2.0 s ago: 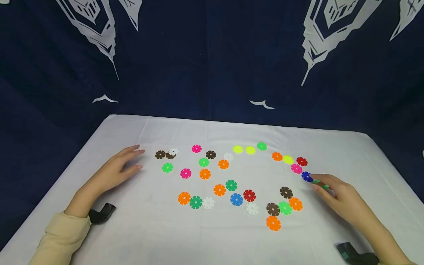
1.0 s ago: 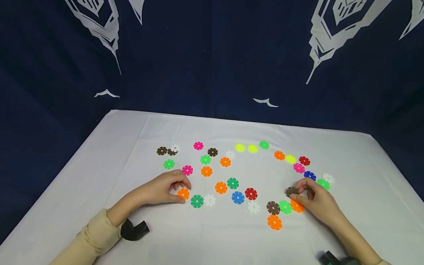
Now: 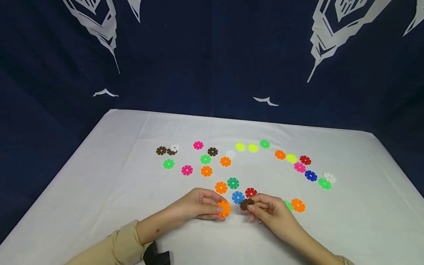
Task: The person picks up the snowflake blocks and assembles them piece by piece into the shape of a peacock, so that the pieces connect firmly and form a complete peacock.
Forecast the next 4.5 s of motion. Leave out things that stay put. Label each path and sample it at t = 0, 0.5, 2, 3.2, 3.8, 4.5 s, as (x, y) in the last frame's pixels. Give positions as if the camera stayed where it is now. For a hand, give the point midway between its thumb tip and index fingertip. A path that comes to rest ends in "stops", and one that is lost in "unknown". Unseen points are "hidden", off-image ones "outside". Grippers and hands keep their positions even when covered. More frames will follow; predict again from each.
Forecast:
orange snowflake block: (224, 209) (225, 212) (221, 208) (223, 213) (227, 220) (226, 218)
brown snowflake block: (246, 205) (238, 211) (230, 205) (234, 214) (236, 229) (235, 227)
light green snowflake block: (288, 205) (288, 205) (285, 205) (295, 205) (257, 205) (237, 214)
orange snowflake block: (298, 205) (298, 205) hidden (310, 199) stops
left hand: (228, 206) (231, 210) (227, 210) (229, 215) (230, 222) (231, 221)
right hand: (250, 207) (242, 213) (273, 210) (297, 207) (265, 205) (241, 219)

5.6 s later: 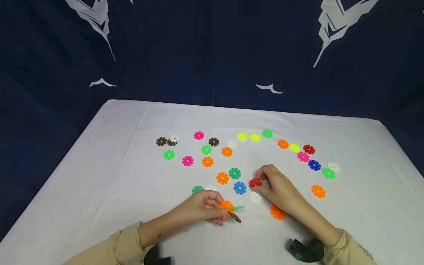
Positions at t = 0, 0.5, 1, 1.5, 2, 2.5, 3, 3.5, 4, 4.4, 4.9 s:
orange snowflake block: (226, 208) (227, 209) (224, 211) (223, 204) (224, 205) (223, 205) (222, 202) (222, 201) (224, 202) (226, 205) (226, 212)
brown snowflake block: (235, 217) (230, 222) (226, 224) (223, 216) (217, 215) (217, 216) (215, 213) (215, 212) (220, 214) (221, 218) (220, 224)
light green snowflake block: (237, 208) (238, 216) (234, 218) (231, 213) (225, 217) (227, 217) (225, 214) (225, 213) (229, 214) (230, 219) (230, 225)
red snowflake block: (255, 183) (238, 201) (234, 205) (234, 203) (233, 213) (233, 210) (233, 207) (233, 206) (235, 206) (236, 212) (237, 217)
light blue snowflake block: (240, 188) (240, 188) (240, 188) (240, 188) (230, 190) (233, 191) (232, 196) (231, 195) (233, 195) (235, 201) (235, 206)
dark green snowflake block: (235, 174) (235, 174) (235, 174) (235, 174) (235, 174) (235, 174) (235, 174) (235, 174) (234, 173) (230, 191) (228, 198)
left hand: (231, 214) (231, 211) (230, 211) (228, 207) (227, 204) (227, 205) (225, 204) (225, 202) (228, 201) (229, 206) (229, 210)
right hand: (259, 185) (243, 204) (238, 211) (244, 191) (238, 189) (238, 190) (236, 200) (234, 200) (237, 174) (235, 187) (232, 192)

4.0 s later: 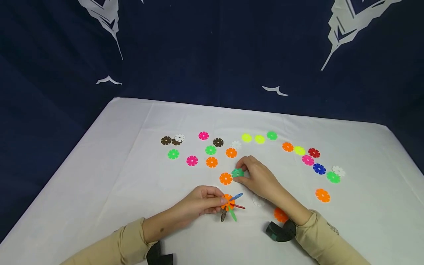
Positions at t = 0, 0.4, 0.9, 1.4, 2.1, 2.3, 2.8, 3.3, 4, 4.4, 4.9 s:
orange snowflake block: (228, 202) (230, 206) (230, 213) (233, 225) (241, 174) (250, 161) (243, 163) stops
brown snowflake block: (224, 215) (224, 219) (223, 225) (225, 236) (243, 184) (252, 169) stops
light green snowflake block: (233, 215) (234, 220) (233, 226) (235, 240) (250, 180) (258, 167) (253, 164) stops
red snowflake block: (239, 207) (240, 213) (241, 218) (244, 233) (251, 172) (259, 158) (251, 158) stops
light blue snowflake block: (237, 197) (239, 203) (240, 207) (243, 222) (247, 164) (255, 152) (245, 154) stops
dark green snowflake block: (238, 174) (234, 192) (232, 199) (237, 213) (238, 163) (248, 150) (239, 154) stops
orange snowflake block: (226, 179) (226, 179) (226, 179) (226, 179) (226, 179) (226, 179) (225, 182) (231, 191) (234, 195) (244, 187) (246, 186)
white snowflake block: (259, 198) (259, 198) (259, 198) (259, 198) (259, 198) (259, 198) (258, 201) (247, 190) (244, 193) (255, 187) (257, 183)
left hand: (231, 202) (233, 207) (233, 211) (237, 220) (243, 174) (251, 161) (231, 183) (236, 190) (239, 194) (248, 184) (244, 167)
right hand: (241, 175) (239, 188) (236, 193) (243, 210) (264, 186) (262, 198) (259, 202) (252, 194) (247, 197) (251, 187) (253, 185)

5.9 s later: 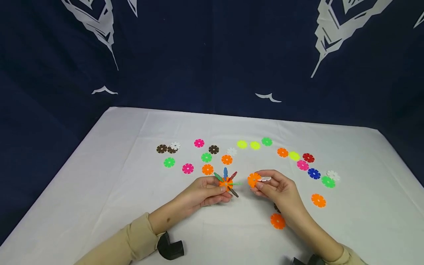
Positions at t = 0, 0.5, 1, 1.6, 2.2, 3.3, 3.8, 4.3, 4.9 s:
orange snowflake block: (227, 184) (224, 181) (225, 184) (226, 181) (227, 183) (227, 184) (225, 184) (216, 168) (218, 174)
brown snowflake block: (234, 193) (234, 186) (236, 188) (237, 186) (237, 189) (237, 188) (236, 189) (225, 173) (224, 181)
light green snowflake block: (237, 183) (234, 177) (234, 181) (234, 179) (236, 181) (235, 180) (233, 181) (225, 165) (228, 173)
red snowflake block: (233, 176) (226, 171) (226, 176) (227, 174) (228, 176) (228, 177) (226, 177) (217, 160) (222, 166)
light blue snowflake block: (225, 173) (219, 171) (218, 178) (218, 176) (220, 178) (220, 179) (218, 180) (210, 163) (215, 164)
dark green snowflake block: (218, 177) (214, 178) (213, 185) (214, 183) (215, 185) (215, 186) (214, 187) (205, 169) (209, 168)
orange snowflake block: (254, 180) (249, 187) (249, 187) (250, 187) (248, 188) (247, 188) (247, 191) (235, 175) (231, 188)
white snowflake block: (264, 179) (261, 187) (261, 190) (261, 190) (258, 192) (257, 192) (257, 194) (245, 180) (239, 197)
left hand: (229, 189) (231, 188) (234, 189) (234, 189) (234, 191) (234, 192) (234, 192) (224, 176) (222, 178)
right hand: (261, 179) (255, 188) (253, 189) (255, 189) (252, 191) (250, 190) (253, 194) (257, 183) (285, 211)

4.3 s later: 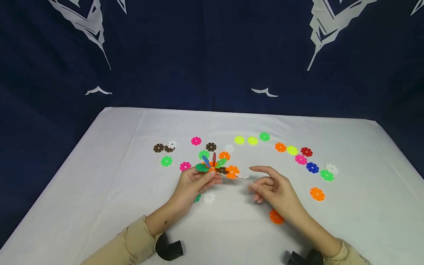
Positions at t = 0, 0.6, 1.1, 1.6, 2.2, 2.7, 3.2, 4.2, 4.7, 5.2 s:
orange snowflake block: (213, 166) (215, 172) (223, 181) (224, 183) (226, 186) (223, 180) (225, 183) (227, 186) (226, 188) (227, 190)
brown snowflake block: (223, 171) (222, 179) (231, 189) (232, 192) (234, 196) (231, 188) (233, 191) (236, 195) (234, 197) (234, 198)
light green snowflake block: (222, 163) (225, 171) (234, 181) (235, 184) (238, 188) (235, 181) (237, 184) (238, 186) stops
red snowflake block: (214, 158) (219, 163) (229, 173) (232, 175) (233, 181) (229, 175) (232, 177) (234, 178) (232, 181) (231, 182)
light blue snowflake block: (207, 161) (212, 162) (221, 171) (223, 173) (226, 178) (222, 172) (224, 175) (226, 176) (224, 178) (223, 180)
dark green snowflake block: (202, 168) (206, 166) (213, 175) (215, 177) (217, 182) (214, 177) (216, 179) (218, 181) (217, 183) (216, 185)
orange snowflake block: (233, 172) (229, 185) (238, 197) (240, 197) (242, 201) (239, 193) (241, 196) (243, 202) stops
white snowflake block: (243, 177) (237, 194) (246, 206) (248, 207) (250, 210) (248, 201) (249, 203) (253, 211) stops
brown snowflake block: hidden (284, 202) (272, 175) (247, 182) (246, 185) (246, 182) (249, 182) (247, 182) (244, 186) (242, 187)
left hand: (221, 174) (219, 176) (227, 186) (229, 189) (232, 190) (229, 186) (230, 188) (230, 192) stops
right hand: (255, 179) (284, 207) (270, 184) (249, 184) (249, 186) (251, 181) (254, 179) (252, 181) (249, 185) (247, 185)

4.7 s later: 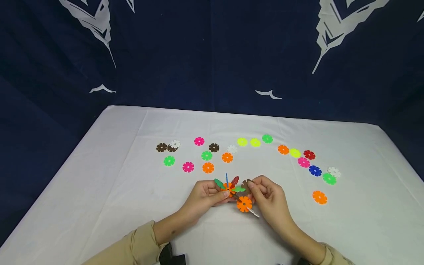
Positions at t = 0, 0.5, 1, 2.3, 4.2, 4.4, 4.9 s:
orange snowflake block: (229, 189) (229, 191) (225, 183) (231, 194) (209, 165) (198, 155) (215, 177)
brown snowflake block: (237, 198) (236, 200) (234, 189) (237, 206) (214, 174) (204, 161) (218, 189)
light green snowflake block: (239, 189) (239, 191) (235, 181) (241, 197) (218, 167) (207, 155) (225, 183)
red snowflake block: (235, 182) (234, 183) (230, 174) (239, 187) (214, 157) (202, 145) (222, 173)
light blue snowflake block: (227, 179) (226, 181) (222, 172) (231, 183) (207, 154) (195, 143) (217, 167)
dark green snowflake block: (219, 184) (219, 186) (215, 177) (223, 185) (200, 158) (189, 147) (208, 169)
orange snowflake block: (244, 204) (245, 206) (243, 196) (242, 214) (220, 184) (210, 168) (221, 200)
white snowflake block: (254, 213) (255, 216) (253, 204) (247, 226) (225, 195) (219, 177) (224, 212)
brown snowflake block: (246, 188) (245, 189) (245, 177) (251, 198) (227, 167) (216, 150) (233, 186)
orange snowflake block: (278, 221) (278, 221) (278, 221) (249, 180) (220, 150) (207, 136) (231, 168)
white snowflake block: hidden hidden hidden hidden (210, 198) (210, 198) (246, 164)
left hand: (234, 194) (235, 194) (231, 187) (234, 198) (212, 169) (202, 158) (218, 183)
right hand: (252, 187) (249, 187) (279, 219) (256, 178) (238, 168) (216, 196) (246, 166)

